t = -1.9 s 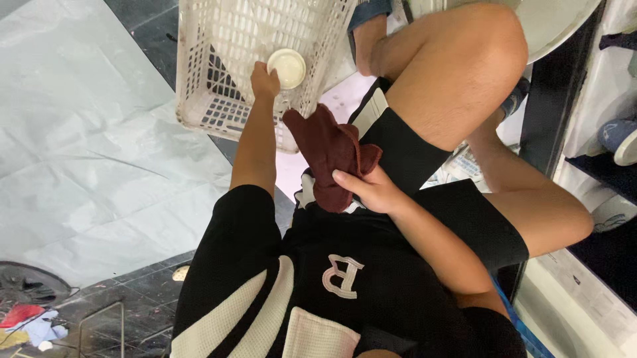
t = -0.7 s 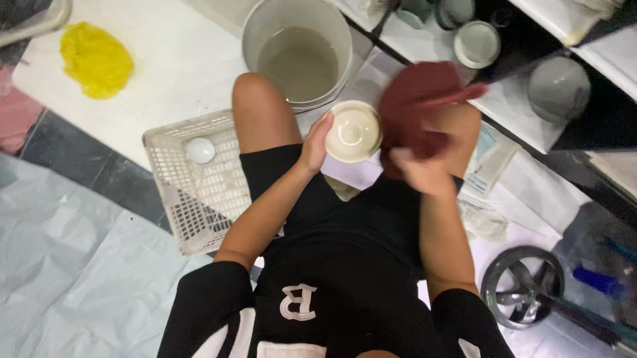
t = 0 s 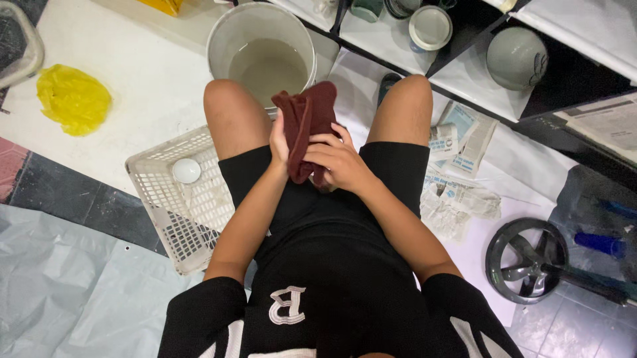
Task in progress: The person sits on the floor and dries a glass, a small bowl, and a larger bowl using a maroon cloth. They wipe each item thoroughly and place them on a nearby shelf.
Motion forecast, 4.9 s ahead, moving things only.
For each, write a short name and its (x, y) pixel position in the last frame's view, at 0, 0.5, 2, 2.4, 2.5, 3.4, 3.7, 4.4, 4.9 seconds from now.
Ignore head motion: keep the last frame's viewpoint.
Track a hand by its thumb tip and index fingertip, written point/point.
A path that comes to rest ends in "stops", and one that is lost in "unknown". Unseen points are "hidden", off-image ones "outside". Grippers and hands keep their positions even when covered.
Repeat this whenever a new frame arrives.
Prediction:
maroon cloth: (307, 127) (326, 120) (328, 131) (322, 130) (321, 125) (334, 120) (323, 132) (321, 125) (327, 133)
left hand: (277, 108)/(303, 99) (300, 113)/(315, 99) (319, 135)/(313, 124) (313, 130)/(310, 123) (312, 131)/(310, 122) (320, 133)/(317, 126) (314, 134)/(308, 123) (311, 125)/(306, 119) (316, 132)/(306, 124)
right hand: (318, 167)/(303, 155) (324, 148)/(301, 132) (338, 134)/(347, 125) (334, 133)/(342, 118) (331, 133)/(345, 113) (339, 127)/(346, 122) (329, 139)/(343, 138) (333, 132)/(333, 125) (335, 136)/(340, 124)

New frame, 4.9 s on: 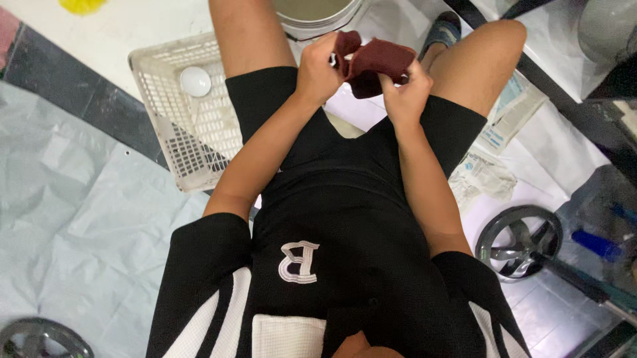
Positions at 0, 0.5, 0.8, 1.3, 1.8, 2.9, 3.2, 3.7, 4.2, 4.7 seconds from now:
maroon cloth: (373, 63) (363, 69) (359, 67) (357, 75) (364, 75) (331, 44) (331, 44) (369, 53) (363, 66) (367, 59)
left hand: (362, 57)/(352, 44) (356, 56)/(352, 53) (340, 45)/(351, 48) (339, 48)/(352, 57) (362, 61)/(356, 46) (315, 19)/(329, 9) (317, 23)/(331, 13) (346, 42)/(349, 26) (354, 55)/(339, 53) (353, 60)/(343, 47)
right hand: (380, 69)/(390, 54) (380, 68)/(382, 66) (376, 73)/(378, 64) (375, 73)/(376, 65) (380, 67)/(385, 66) (346, 103)/(361, 63) (331, 97)/(338, 76) (405, 60)/(414, 32) (369, 71)/(377, 66) (368, 69)/(380, 54)

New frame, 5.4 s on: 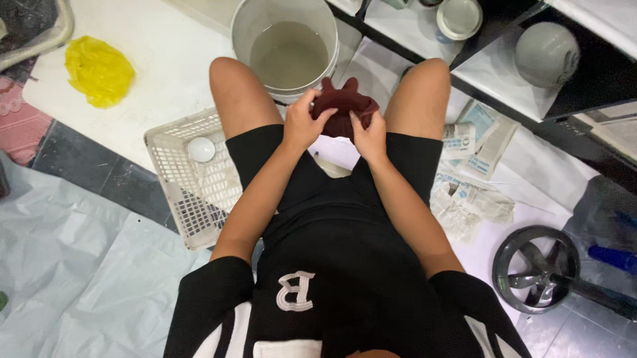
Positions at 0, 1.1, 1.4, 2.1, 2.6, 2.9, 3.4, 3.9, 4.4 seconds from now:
maroon cloth: (342, 106) (351, 102) (352, 104) (335, 122) (339, 123) (337, 123) (345, 120) (338, 123) (343, 119)
left hand: (336, 110)/(321, 97) (335, 108)/(327, 90) (334, 106)/(328, 99) (331, 112)/(319, 108) (337, 123)/(324, 116) (332, 116)/(322, 110) (334, 118)/(331, 110) (330, 113)/(325, 107) (336, 114)/(327, 100)
right hand: (350, 111)/(357, 102) (359, 101)/(364, 93) (355, 108)/(366, 96) (343, 127)/(346, 120) (339, 135)/(349, 124) (343, 129)/(348, 123) (343, 129)/(351, 120) stops

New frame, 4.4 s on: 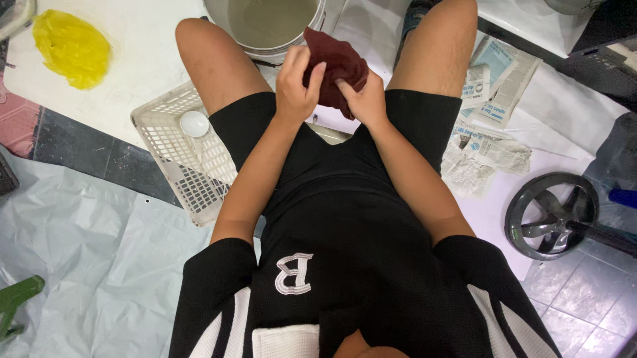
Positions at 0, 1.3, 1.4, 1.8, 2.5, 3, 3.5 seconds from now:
maroon cloth: (336, 70) (342, 65) (341, 69) (375, 73) (387, 82) (392, 91) (384, 91)
larger cream bowl: hidden hidden hidden (361, 86) (364, 28) outside outside
left hand: (327, 65)/(315, 49) (330, 68)/(313, 66) (334, 71)/(309, 73) (369, 152)/(357, 147) (342, 33)/(344, 52) outside outside
right hand: (337, 81)/(343, 66) (346, 67)/(350, 62) (348, 65)/(350, 64) (388, 62)/(372, 59) (441, 109)/(425, 77) (422, 105)/(411, 86) (414, 102)/(394, 87)

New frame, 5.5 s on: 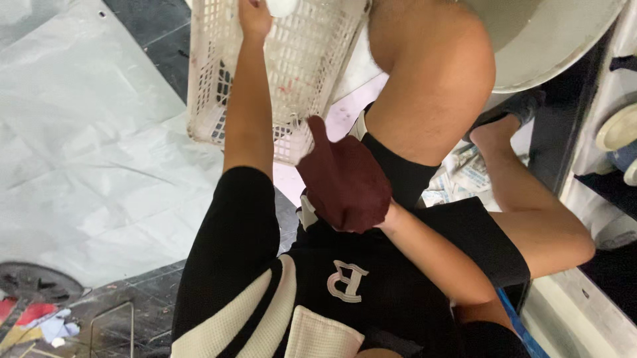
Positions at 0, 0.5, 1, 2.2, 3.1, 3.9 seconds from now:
maroon cloth: (344, 181) (453, 263) (496, 237) (508, 212) (491, 148) (489, 181)
right hand: (308, 187)/(309, 165) (396, 251)/(421, 251) (502, 230)/(492, 212) (445, 219)/(505, 198) (519, 235)/(567, 228) (541, 214)/(572, 213)

